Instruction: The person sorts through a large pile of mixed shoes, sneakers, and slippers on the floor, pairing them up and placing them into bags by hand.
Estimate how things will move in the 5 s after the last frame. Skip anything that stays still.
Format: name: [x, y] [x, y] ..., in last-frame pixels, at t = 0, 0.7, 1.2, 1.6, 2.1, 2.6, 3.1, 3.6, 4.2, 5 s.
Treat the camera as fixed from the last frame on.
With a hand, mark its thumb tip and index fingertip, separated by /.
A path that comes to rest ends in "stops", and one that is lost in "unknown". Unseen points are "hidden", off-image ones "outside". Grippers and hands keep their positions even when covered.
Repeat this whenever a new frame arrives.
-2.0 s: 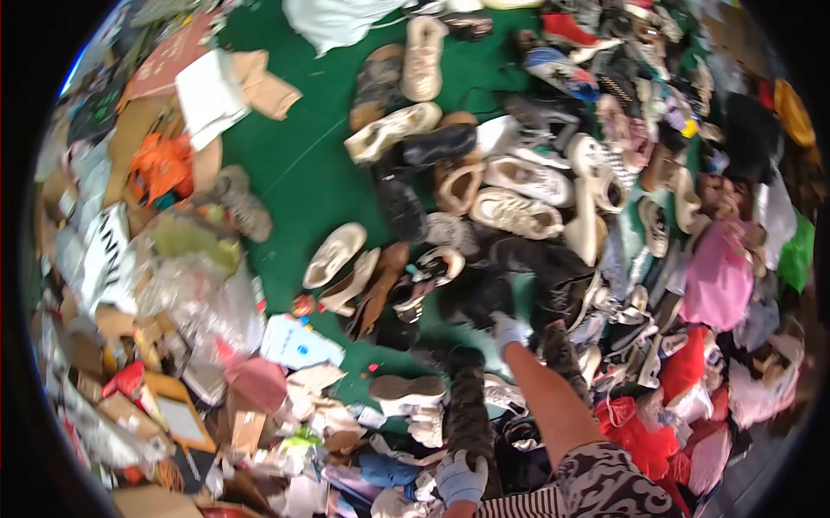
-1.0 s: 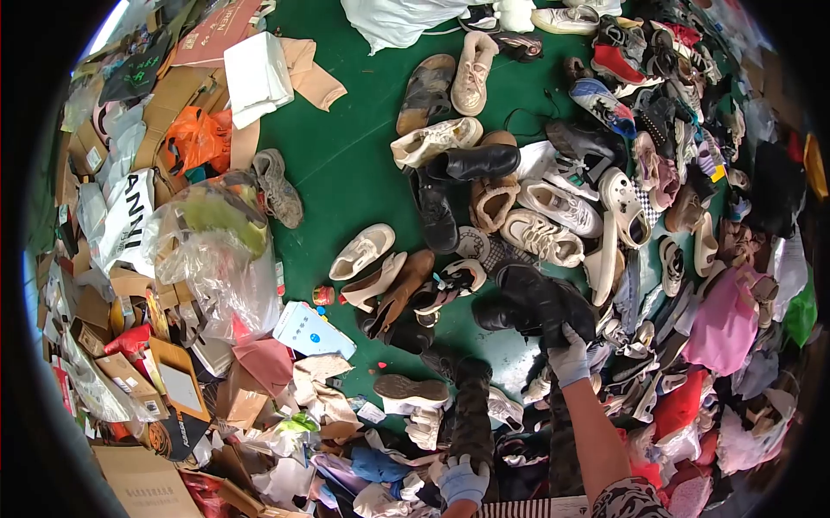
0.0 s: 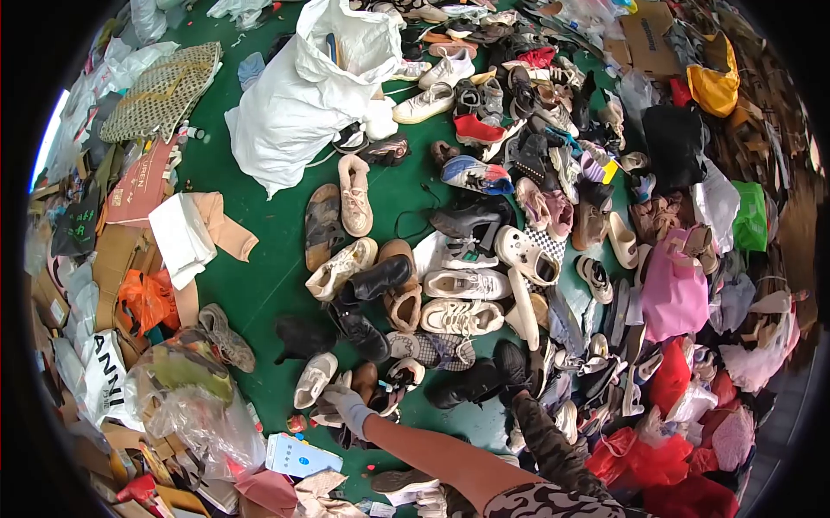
cream slide sandal: [524, 308] [524, 308] [524, 308] [524, 308] [523, 325] [508, 335] stops
blue striped slipper: [565, 321] [565, 321] [565, 321] [565, 321] [565, 321] [565, 321] [592, 299] stops
black and white chunky sneaker: hidden [544, 358] [544, 358] [544, 358] [544, 358] [544, 358] [544, 358] [544, 358] [563, 363] [548, 366]
left hand: [474, 516]/[458, 513] [500, 505]/[476, 503] [516, 490]/[490, 488] [519, 485]/[494, 483] [516, 490]/[491, 487] [512, 493]/[488, 491] [509, 494]/[486, 490] [521, 489]/[501, 485] [522, 502]/[514, 492] [570, 463]/[568, 457]
right hand: [328, 391]/[326, 386] [532, 414]/[533, 411] [550, 367]/[550, 361] [548, 372]/[564, 353] [542, 349]/[537, 349] [540, 354]/[543, 350] [600, 314]/[613, 305] [535, 382]/[556, 373] [565, 381]/[578, 377] [593, 384]/[608, 387]

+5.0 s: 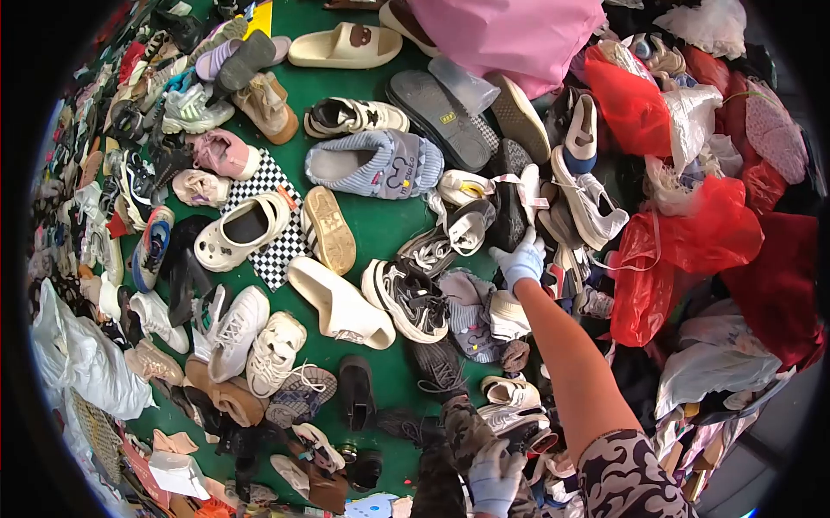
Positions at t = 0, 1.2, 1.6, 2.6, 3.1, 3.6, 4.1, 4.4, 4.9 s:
black strap sandal: [510, 194] [337, 219] stops
black, white and red sneaker: [565, 259] [565, 259] [565, 259] [511, 284] [516, 272] stops
black canvas sneaker with white toe: [555, 214] [555, 214] [555, 214] [555, 214] [563, 217] [561, 213] [590, 320] [501, 405] [471, 413]
long white strap: [642, 253] [642, 253] [642, 253] [642, 253] [637, 265] [632, 277] [628, 288] [605, 382] [573, 408]
left hand: [518, 456]/[509, 445] [528, 437]/[530, 436] [533, 436]/[535, 435] [542, 439]/[542, 437] [546, 440]/[544, 432] [549, 435]/[546, 432] [542, 429]/[534, 423] [537, 427]/[518, 417] [504, 436]/[482, 433]
right hand: [501, 252]/[534, 231] [472, 275]/[487, 249] [607, 251]/[616, 240] [538, 297]/[539, 283] [592, 237]/[598, 236] [572, 250]/[571, 247] [607, 342]/[601, 335] [565, 436]/[560, 420] [609, 399]/[596, 375]

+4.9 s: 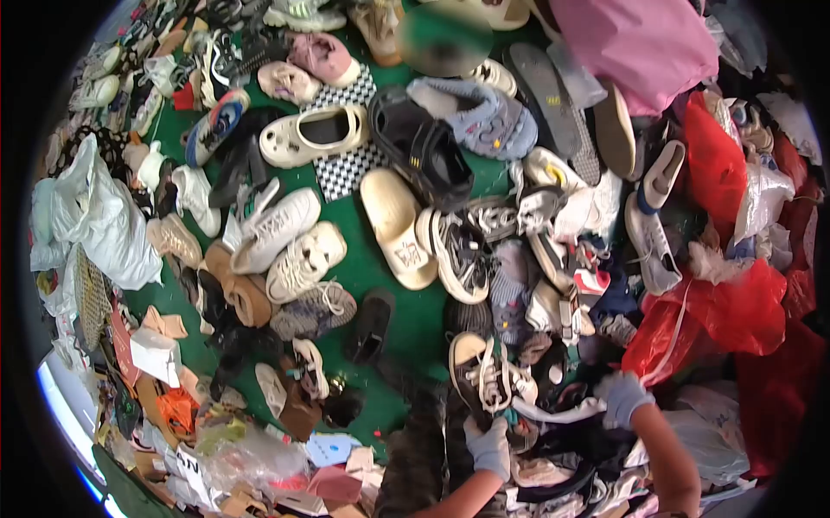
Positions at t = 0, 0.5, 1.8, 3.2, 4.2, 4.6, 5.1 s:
black canvas sneaker with white toe: [485, 382] [462, 388] [432, 362] [341, 347] [326, 275] stops
black canvas sneaker with white toe: [511, 215] [516, 219] [477, 335] [390, 319] [344, 222] stops
off-white lace-up sneaker: [554, 308] [554, 308] [554, 308] [554, 308] [569, 312] [574, 353] [400, 464]
long white strap: [584, 409] [486, 351] [486, 351] [486, 351] hidden hidden hidden
left hand: [503, 417]/[483, 407] [482, 416]/[472, 404] [464, 419]/[442, 394] [427, 425]/[412, 397] [516, 426]/[507, 413] [498, 431]/[492, 411] [356, 483]/[367, 458]
right hand: [607, 420]/[604, 392] [540, 232]/[539, 226] [478, 403]/[481, 356] [402, 386]/[400, 365] [537, 321]/[532, 314] [591, 378]/[598, 369] outside

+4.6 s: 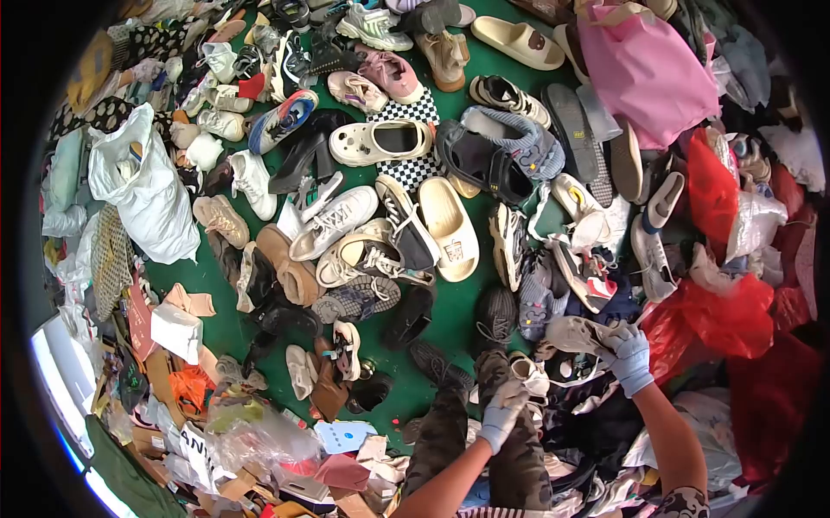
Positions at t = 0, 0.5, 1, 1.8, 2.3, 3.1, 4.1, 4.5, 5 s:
off-white lace-up sneaker: [586, 338] [458, 411] [377, 503] outside outside hidden hidden hidden hidden
left hand: [526, 395]/[521, 381] [432, 415]/[441, 394] outside/[352, 516] outside unknown
right hand: [601, 351]/[607, 344] [472, 504]/[484, 493] outside unknown

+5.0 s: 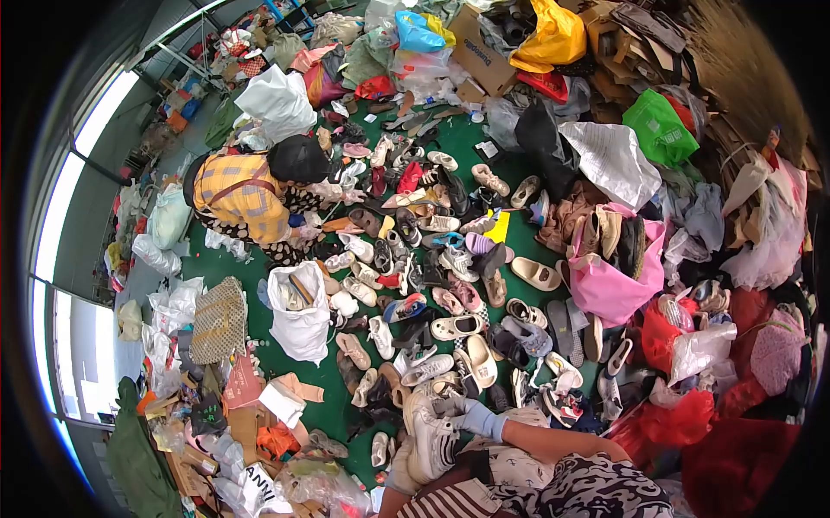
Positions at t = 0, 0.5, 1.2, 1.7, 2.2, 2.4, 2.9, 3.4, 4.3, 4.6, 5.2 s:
off-white lace-up sneaker: [429, 431] [431, 443] [422, 443] [395, 454] [357, 448] [354, 435] [342, 441] [334, 447] [318, 411] [340, 427] [397, 442]
left hand: [410, 435]/[430, 426] [416, 442]/[437, 437] [408, 445]/[429, 440] [380, 454]/[395, 449] [345, 449]/[357, 446] [345, 440]/[355, 436] [335, 451]/[343, 443] [327, 457]/[335, 450] [315, 421]/[320, 412] [337, 441]/[344, 426] [344, 503]/[349, 502]
right hand: [444, 423]/[438, 413] [452, 435]/[440, 425] [444, 434]/[436, 423] [427, 450]/[425, 441] [469, 482]/[472, 473] [510, 484]/[513, 478] [516, 481]/[517, 476] [509, 481]/[509, 475] [471, 494]/[476, 486] [349, 449]/[360, 440] [402, 433]/[394, 442]

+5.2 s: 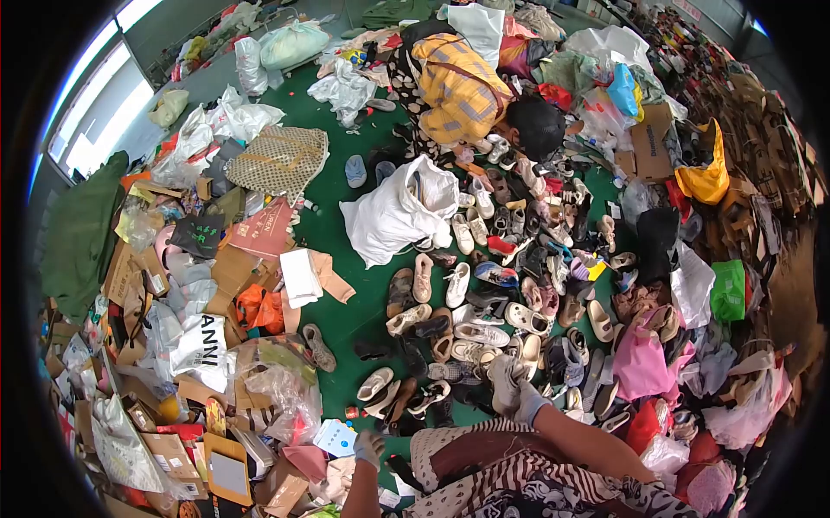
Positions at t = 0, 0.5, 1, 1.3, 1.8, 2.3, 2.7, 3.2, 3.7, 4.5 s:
off-white lace-up sneaker: [506, 383] [469, 233] [469, 233] [469, 233] [469, 233] [469, 233] [469, 233] [469, 233] [469, 233] hidden
left hand: [368, 430]/[371, 430] [389, 455]/[392, 456] [366, 416]/[365, 416] [422, 388]/[421, 383] [437, 437]/[433, 434] [482, 444]/[476, 437] [455, 460]/[446, 452] [425, 459]/[417, 451] [424, 465]/[424, 470] [559, 405]/[548, 404]
right hand: [519, 377]/[502, 383] [487, 338]/[493, 330] [570, 464]/[570, 462] [521, 510]/[518, 510] outside outside outside outside outside [611, 471]/[611, 468]

